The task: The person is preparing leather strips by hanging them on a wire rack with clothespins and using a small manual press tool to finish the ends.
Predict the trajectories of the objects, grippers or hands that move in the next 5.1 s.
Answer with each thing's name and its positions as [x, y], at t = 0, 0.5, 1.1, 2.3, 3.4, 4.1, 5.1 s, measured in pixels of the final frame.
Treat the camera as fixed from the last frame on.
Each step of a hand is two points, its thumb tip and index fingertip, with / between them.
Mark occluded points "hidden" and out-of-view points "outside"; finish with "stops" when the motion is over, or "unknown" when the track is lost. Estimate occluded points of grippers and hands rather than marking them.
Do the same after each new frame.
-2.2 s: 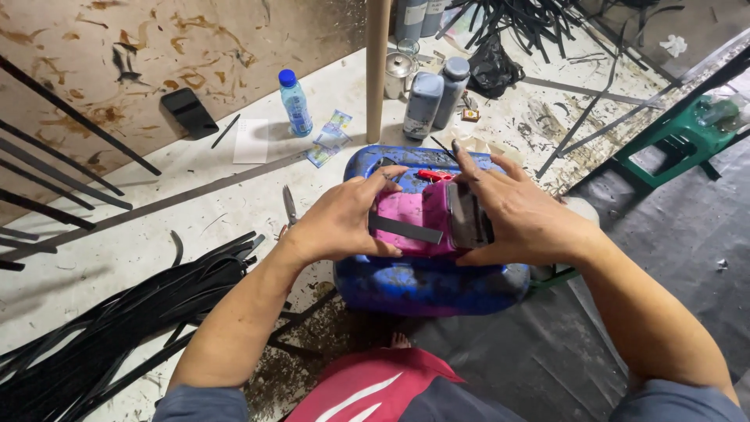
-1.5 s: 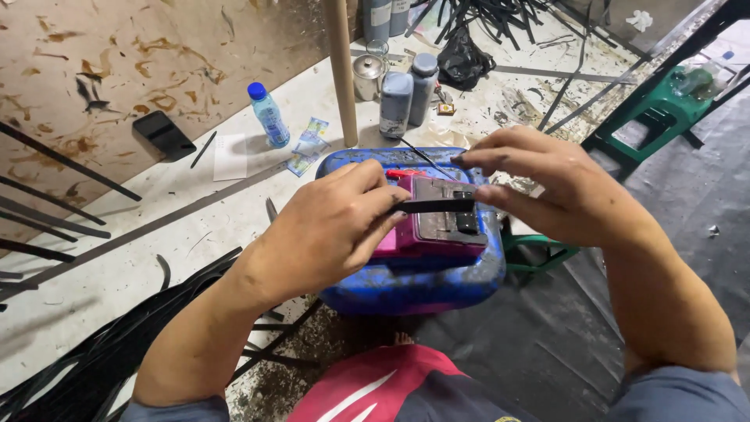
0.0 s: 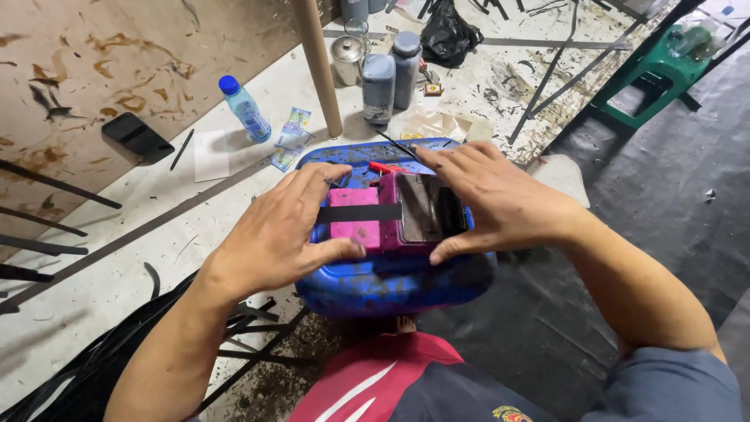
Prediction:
black leather strip: [349, 213] [437, 207] [473, 189] [450, 188] [446, 193] [453, 195] [455, 197]
pink edge roller tool: [393, 216] [430, 227] stops
left hand: [365, 249]/[349, 172] [401, 200]/[405, 209] [446, 174]/[450, 180] [434, 190]/[432, 187] [434, 198]/[433, 202] stops
right hand: [433, 267]/[414, 151] [454, 214]/[450, 206] [457, 191]/[459, 190] [459, 189]/[464, 192] [470, 197]/[479, 197] [485, 200]/[495, 201] [491, 201]/[496, 202]

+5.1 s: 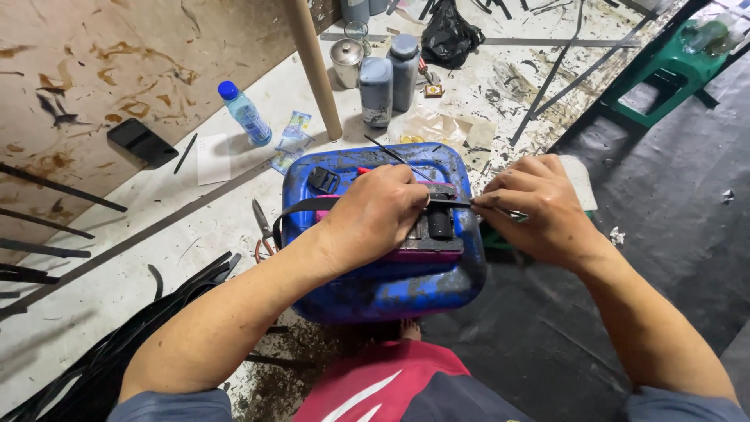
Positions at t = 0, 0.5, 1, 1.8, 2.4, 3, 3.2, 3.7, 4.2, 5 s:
right hand: [475, 207]/[480, 209] [456, 204]/[458, 206] [448, 203]/[451, 204] [453, 204]/[455, 208] [476, 209]/[480, 211] [467, 208]/[472, 208] [464, 207]/[469, 210] [481, 206]/[487, 209] [484, 207]/[488, 207] [476, 207]/[483, 209]

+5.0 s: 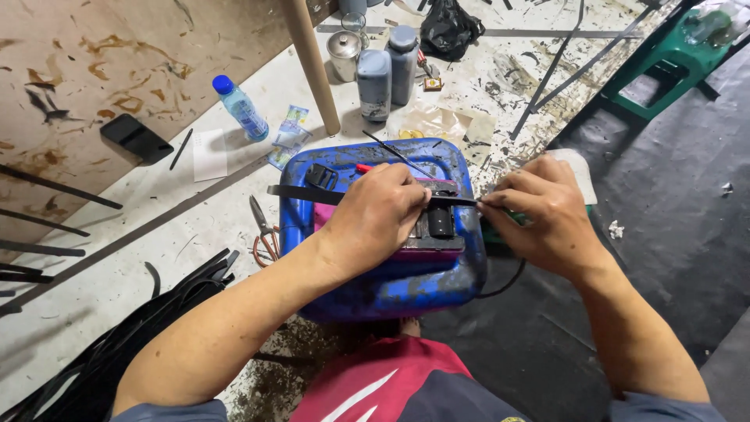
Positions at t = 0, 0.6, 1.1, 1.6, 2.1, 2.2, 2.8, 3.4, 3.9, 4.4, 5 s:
black leather strip: [448, 200] [437, 198] [440, 200] [451, 202] [451, 201] [438, 198] [451, 200] [442, 198] [451, 199] [455, 200] [485, 205]
left hand: [420, 202]/[419, 209] [422, 204]/[421, 210] [421, 202]/[422, 209] [421, 201]/[419, 208] [422, 202]/[419, 209] [423, 201]/[422, 210] [421, 202]/[421, 208] [420, 201]/[420, 207] [420, 199]/[422, 204] [433, 193]/[426, 199] [454, 181]/[461, 187]
right hand: [476, 205]/[483, 208] [446, 200]/[451, 204] [454, 204]/[458, 206] [475, 207]/[482, 210] [471, 205]/[475, 209] [446, 200]/[448, 204] [471, 203]/[475, 206] [448, 201]/[452, 204] [467, 205]/[472, 204] [464, 202]/[469, 206] [501, 209]/[509, 210]

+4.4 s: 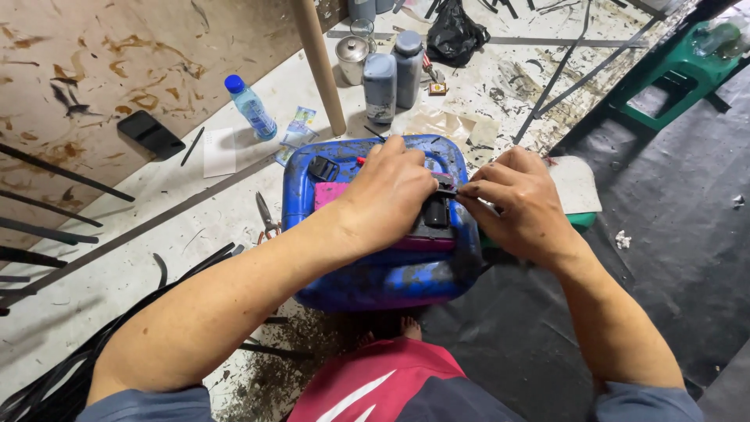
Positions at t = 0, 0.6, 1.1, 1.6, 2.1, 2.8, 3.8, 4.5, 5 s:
black leather strip: [451, 193] [480, 198] [494, 194] [496, 184] [492, 179] [487, 175] [533, 237] [527, 317] [474, 417]
left hand: [430, 186]/[423, 193] [451, 176]/[457, 181] [457, 184]/[467, 173] [456, 177]/[473, 165] [459, 180]/[461, 171] [458, 179]/[462, 169] [493, 261]/[486, 251] [541, 331]/[545, 347] outside
right hand: [459, 195]/[464, 199] [496, 202]/[503, 204] [517, 194]/[522, 195] [517, 180]/[531, 184] [508, 175]/[531, 182] [499, 167]/[531, 183] [550, 253]/[561, 265] [549, 329]/[560, 329] outside

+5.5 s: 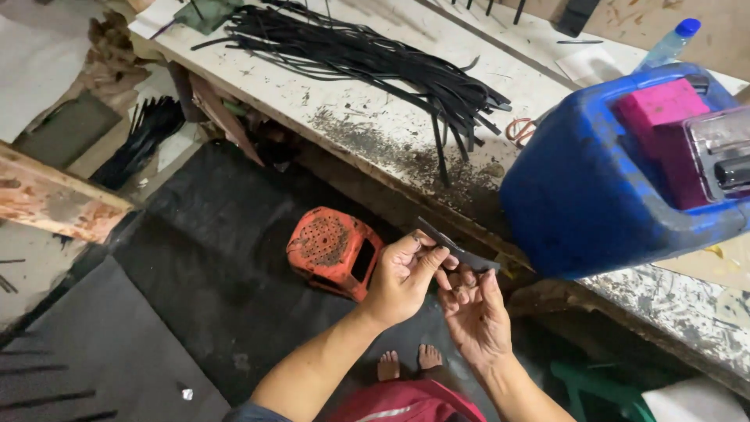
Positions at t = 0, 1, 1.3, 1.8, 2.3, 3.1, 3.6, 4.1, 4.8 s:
black leather strip: [462, 254] [421, 259] [422, 261] [402, 256] [380, 263] [361, 281] [347, 290] [341, 282] [325, 286]
left hand: [445, 252]/[447, 256] [397, 258]/[408, 258] [391, 258]/[400, 256] [405, 265]/[401, 266] [394, 270]/[396, 271] [373, 287]/[376, 289] [381, 284]/[374, 281] [352, 287]/[350, 286] [348, 284]/[352, 282]
right hand: [490, 269]/[476, 284] [447, 261]/[433, 259] [441, 265]/[432, 267] [433, 258]/[431, 263] [437, 246]/[437, 264] [415, 254]/[415, 264] [400, 263]/[400, 270] [410, 247]/[409, 252] [380, 262]/[380, 266]

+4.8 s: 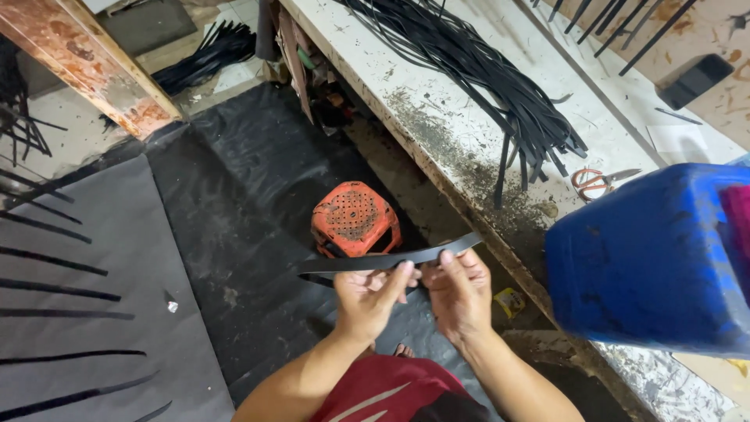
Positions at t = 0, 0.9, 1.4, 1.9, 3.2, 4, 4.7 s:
black leather strip: [384, 260] [366, 266] [377, 261] [401, 250] [316, 207] [270, 122] [268, 8]
left hand: [410, 266]/[412, 266] [389, 271]/[395, 273] [379, 270]/[385, 273] [395, 259]/[398, 265] [310, 219]/[310, 219] [256, 124]/[259, 131] [250, 1]/[244, 16]
right hand: [444, 257]/[441, 261] [431, 257]/[431, 265] [454, 247]/[453, 263] [448, 243]/[444, 250] [409, 178]/[421, 185] [366, 117]/[378, 123] [355, 27]/[364, 29]

